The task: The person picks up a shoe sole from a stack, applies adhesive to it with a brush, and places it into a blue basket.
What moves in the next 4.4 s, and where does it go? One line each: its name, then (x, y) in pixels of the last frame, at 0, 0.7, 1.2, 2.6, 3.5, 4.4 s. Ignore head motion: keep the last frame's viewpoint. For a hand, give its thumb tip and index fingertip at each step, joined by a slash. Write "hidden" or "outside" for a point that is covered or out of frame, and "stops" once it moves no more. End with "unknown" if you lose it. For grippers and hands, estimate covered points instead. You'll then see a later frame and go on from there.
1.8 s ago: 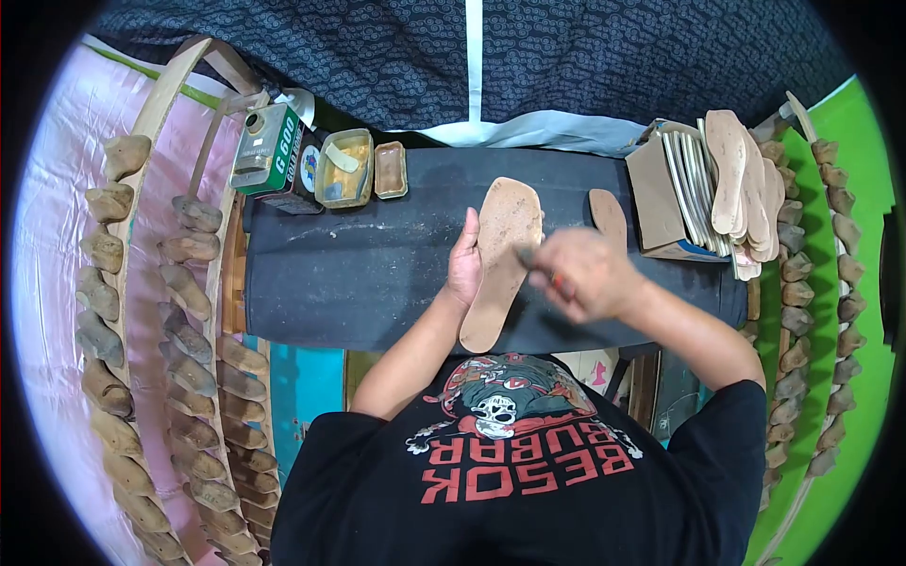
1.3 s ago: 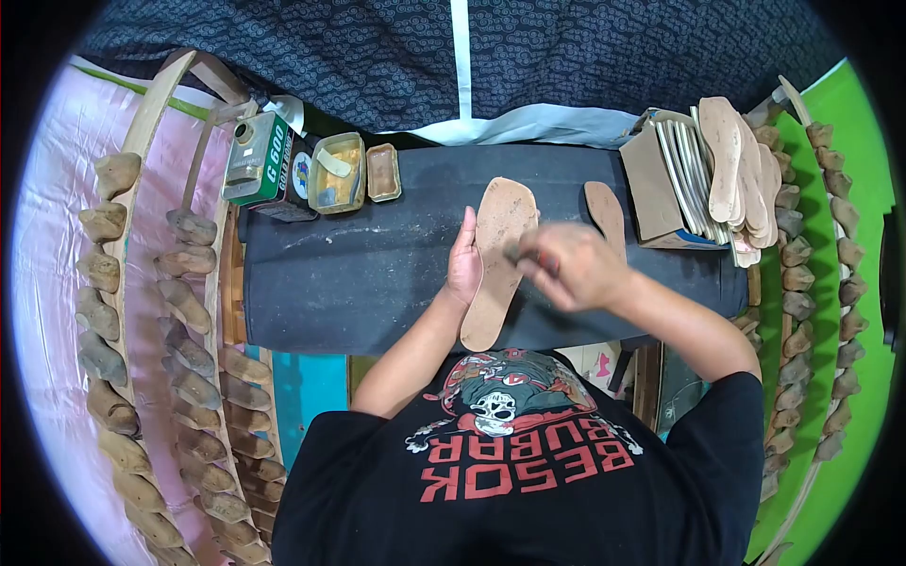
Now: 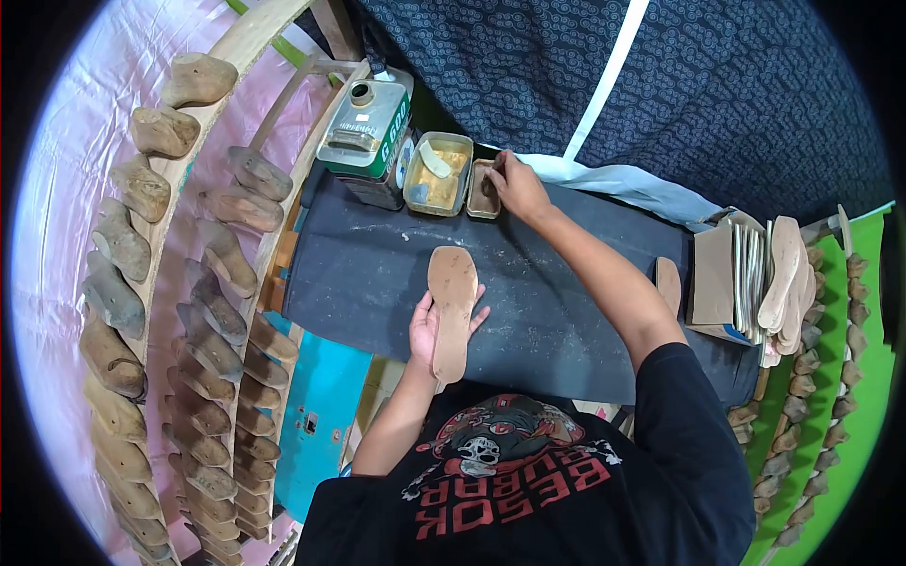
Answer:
tan shoe sole: (452, 311) (496, 286) (513, 280) (528, 287) (535, 291) (544, 298)
red-handled glue brush: (497, 173) (532, 258) (553, 271) (557, 303) (597, 299) (625, 285)
left hand: (430, 294)/(457, 272) (475, 265)/(511, 256) (486, 259)/(527, 252) (505, 276)/(539, 273) (520, 279)/(542, 262) (532, 296)/(550, 268)
right hand: (489, 170)/(499, 167) (534, 252)/(539, 248) (550, 276)/(556, 262) (553, 311)/(560, 298) (595, 297)/(604, 287) (622, 282)/(633, 276)

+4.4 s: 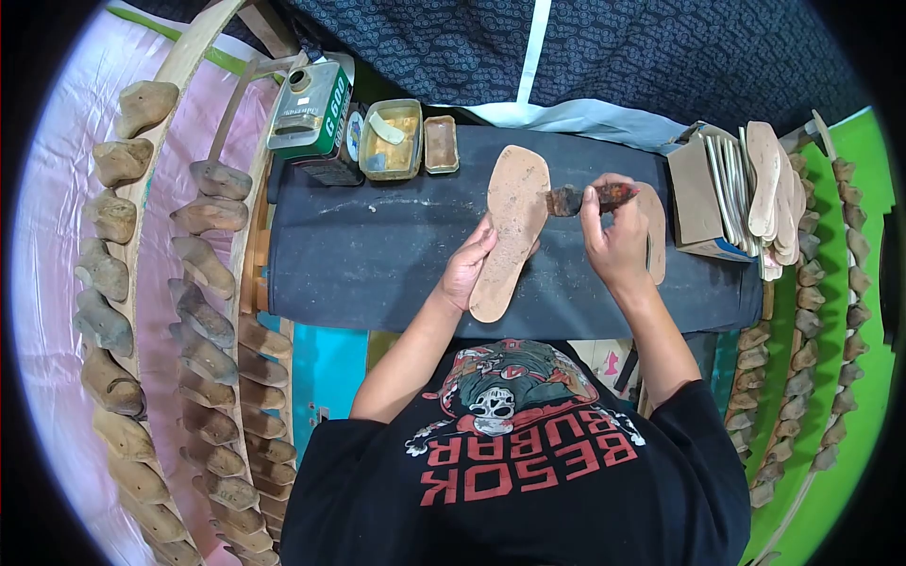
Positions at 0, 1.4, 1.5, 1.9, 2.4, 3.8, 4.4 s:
tan shoe sole: (511, 232) (498, 220) (497, 216) (496, 203) (496, 198) stops
red-handled glue brush: (589, 198) (559, 219) (554, 217) (536, 238) (528, 235) (518, 242) (533, 265)
left hand: (496, 231)/(513, 202) (481, 216)/(501, 188) (478, 209)/(501, 185) (474, 188)/(504, 166) (477, 187)/(502, 167) (472, 183)/(505, 171) (475, 179)/(505, 163)
right hand: (585, 196)/(595, 187) (554, 216)/(562, 208) (555, 216)/(564, 206) (534, 243)/(539, 230) (526, 241)/(532, 227) (515, 245)/(520, 229) (529, 263)/(536, 251)

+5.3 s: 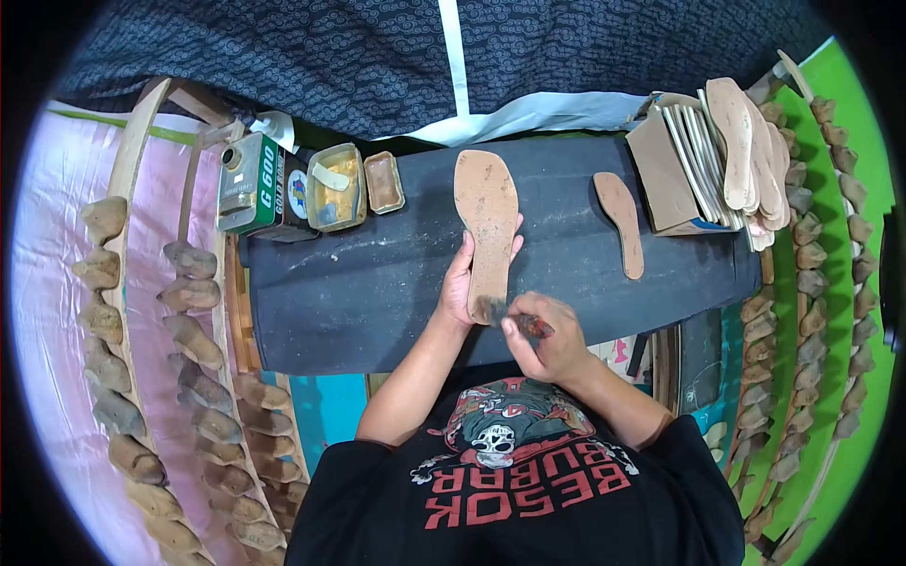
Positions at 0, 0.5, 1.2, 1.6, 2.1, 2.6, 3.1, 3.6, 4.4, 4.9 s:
tan shoe sole: (490, 235) (528, 239) (537, 244) (568, 249) (563, 258) (567, 274) (578, 280) (572, 287) (490, 283) (396, 294)
red-handled glue brush: (514, 318) (563, 290) (603, 320) (622, 235) (619, 297) (618, 275) (637, 249) (631, 279) (512, 155) (385, 187)
left hand: (464, 228)/(497, 208) (507, 243)/(539, 222) (512, 251)/(545, 233) (546, 252)/(573, 238) (542, 258)/(569, 246) (542, 271)/(572, 257) (556, 280)/(591, 271) (549, 289)/(582, 280) (463, 284)/(503, 278) (378, 294)/(406, 283)
right hand: (509, 321)/(517, 308) (568, 298)/(575, 282) (609, 329)/(613, 318) (630, 248)/(633, 231) (627, 314)/(625, 300) (629, 286)/(629, 271) (647, 258)/(649, 246) (642, 285)/(643, 272) (511, 168)/(509, 146) (383, 195)/(371, 184)

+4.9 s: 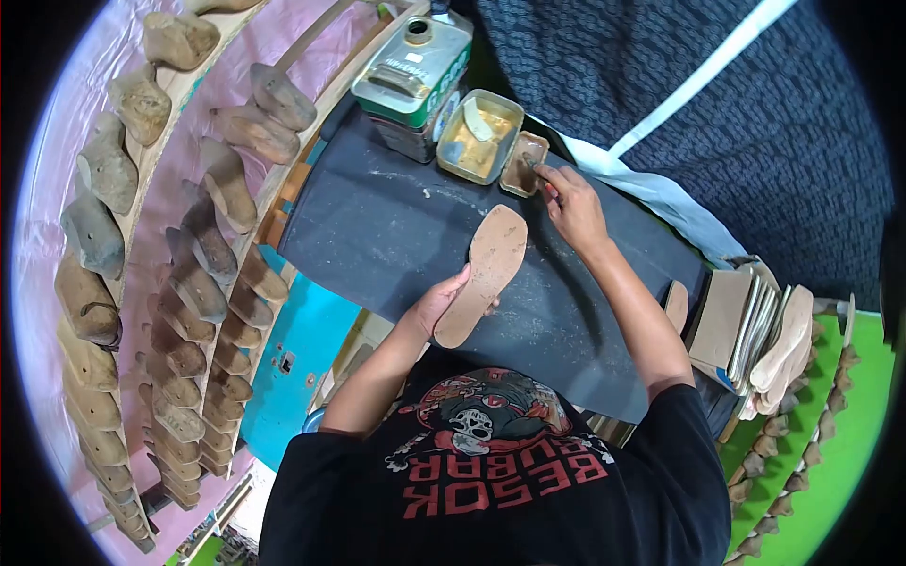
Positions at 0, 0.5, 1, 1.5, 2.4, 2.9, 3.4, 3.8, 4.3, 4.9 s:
tan shoe sole: (483, 276) (458, 247) (452, 263) (491, 309) (509, 435) (431, 507) (418, 520) (373, 502) (356, 480) (333, 480)
red-handled glue brush: (541, 178) (531, 192) stops
left hand: (466, 266)/(497, 272) (452, 244)/(485, 249) (446, 251)/(481, 256) (468, 285)/(501, 279) (467, 424)/(473, 389) (385, 502)/(389, 470) (393, 499)/(406, 482) (364, 503)/(372, 483) (360, 478)/(370, 469) (335, 474)/(344, 465)
right hand: (543, 188)/(540, 170) (537, 207)/(527, 183) (551, 209)/(552, 174) (524, 325)/(516, 314) (531, 402)/(527, 371) (482, 442)/(459, 422) (448, 454)/(452, 445) (381, 443)/(391, 439) (348, 432)/(366, 436) (344, 435)/(353, 423)

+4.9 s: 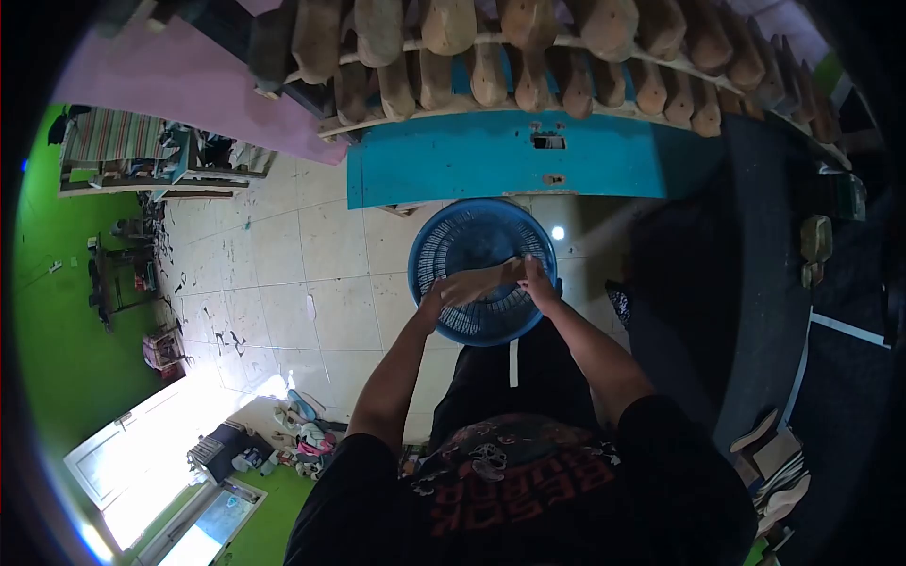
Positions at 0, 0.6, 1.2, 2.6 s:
tan shoe sole: (480, 284) (483, 276) (488, 277) (561, 315)
left hand: (443, 276)/(444, 277) (449, 260)/(447, 264) (442, 266)/(439, 267) (643, 318)/(637, 305)
right hand: (526, 255)/(524, 255) (512, 238)/(509, 241) (517, 256)/(518, 256) (653, 380)/(648, 380)

